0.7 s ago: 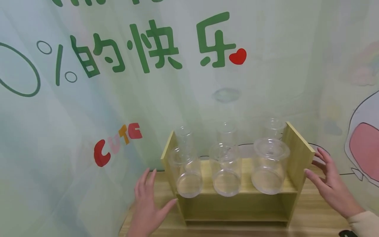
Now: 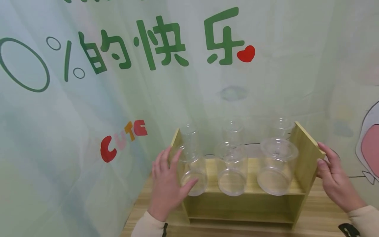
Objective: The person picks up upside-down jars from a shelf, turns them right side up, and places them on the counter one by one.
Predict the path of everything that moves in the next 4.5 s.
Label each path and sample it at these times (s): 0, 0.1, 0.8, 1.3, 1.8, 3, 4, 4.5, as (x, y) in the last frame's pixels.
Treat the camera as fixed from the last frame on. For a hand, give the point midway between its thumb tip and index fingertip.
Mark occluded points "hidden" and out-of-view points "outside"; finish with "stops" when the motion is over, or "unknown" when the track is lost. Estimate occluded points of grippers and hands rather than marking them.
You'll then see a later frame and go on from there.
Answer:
left hand: (183, 164) (184, 163) (191, 155) (195, 153) (196, 151) (196, 153) (196, 160) (195, 163)

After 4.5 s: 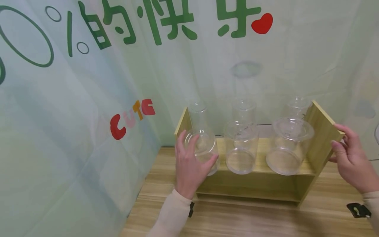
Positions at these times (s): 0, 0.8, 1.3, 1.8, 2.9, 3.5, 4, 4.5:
clear plastic jar with lid: (202, 153) (200, 152) (198, 157) (199, 167) (205, 193) (211, 198) (217, 200) (227, 205)
left hand: (202, 146) (196, 147) (187, 149) (180, 156) (182, 178) (187, 184) (191, 186) (200, 190)
right hand: (324, 133) (324, 133) (324, 133) (324, 133) (326, 135) (317, 169) (275, 198) (244, 217)

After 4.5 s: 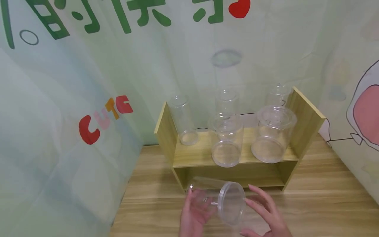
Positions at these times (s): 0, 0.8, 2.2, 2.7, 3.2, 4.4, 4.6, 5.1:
clear plastic jar with lid: (217, 199) (231, 207) (236, 205) (239, 206) (244, 207) (265, 204) (272, 204) (284, 197)
left hand: (188, 188) (202, 193) (211, 198) (193, 185) (178, 171) (149, 142) (152, 138) (157, 131)
right hand: (235, 213) (233, 218) (232, 210) (236, 211) (238, 210) (256, 205) (261, 204) (272, 199)

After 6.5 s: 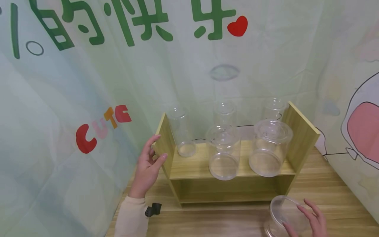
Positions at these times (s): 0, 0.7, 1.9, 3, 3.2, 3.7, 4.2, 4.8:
clear plastic jar with lid: (224, 153) (224, 153) (224, 153) (223, 153) (225, 153) (226, 156) (227, 160) (228, 165)
right hand: (282, 212) (253, 184) (212, 148) (212, 149) (214, 150) (218, 154) (222, 157) (226, 162)

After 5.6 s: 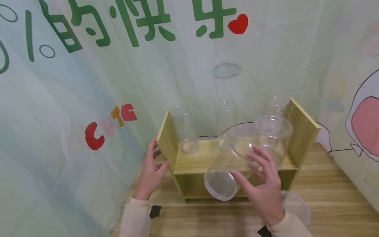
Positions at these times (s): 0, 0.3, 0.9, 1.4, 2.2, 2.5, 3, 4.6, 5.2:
clear plastic jar with lid: (233, 166) (232, 176) (228, 193) (230, 198) (231, 200) (230, 201) (231, 205) stops
left hand: (158, 146) (160, 149) (160, 153) (157, 162) (161, 174) (167, 183) (179, 194) (205, 209) (205, 213)
right hand: (233, 164) (235, 171) (239, 179) (240, 184) (240, 186) (240, 188) (240, 193) (246, 196) (246, 196)

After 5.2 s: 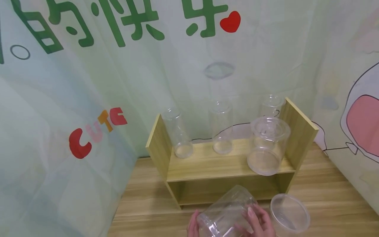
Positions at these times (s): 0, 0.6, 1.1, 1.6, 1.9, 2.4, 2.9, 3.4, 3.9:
clear plastic jar with lid: (228, 215) (224, 215) (222, 215) (221, 218) (220, 220) (221, 221) (221, 224) (223, 225) (226, 224)
left hand: (200, 223) (194, 223) (194, 219) (195, 222) (198, 222) (200, 222) (208, 227) (213, 226) (220, 224)
right hand: (242, 203) (239, 204) (240, 204) (264, 192) (282, 180) (301, 160) (311, 146) (305, 131) (301, 128)

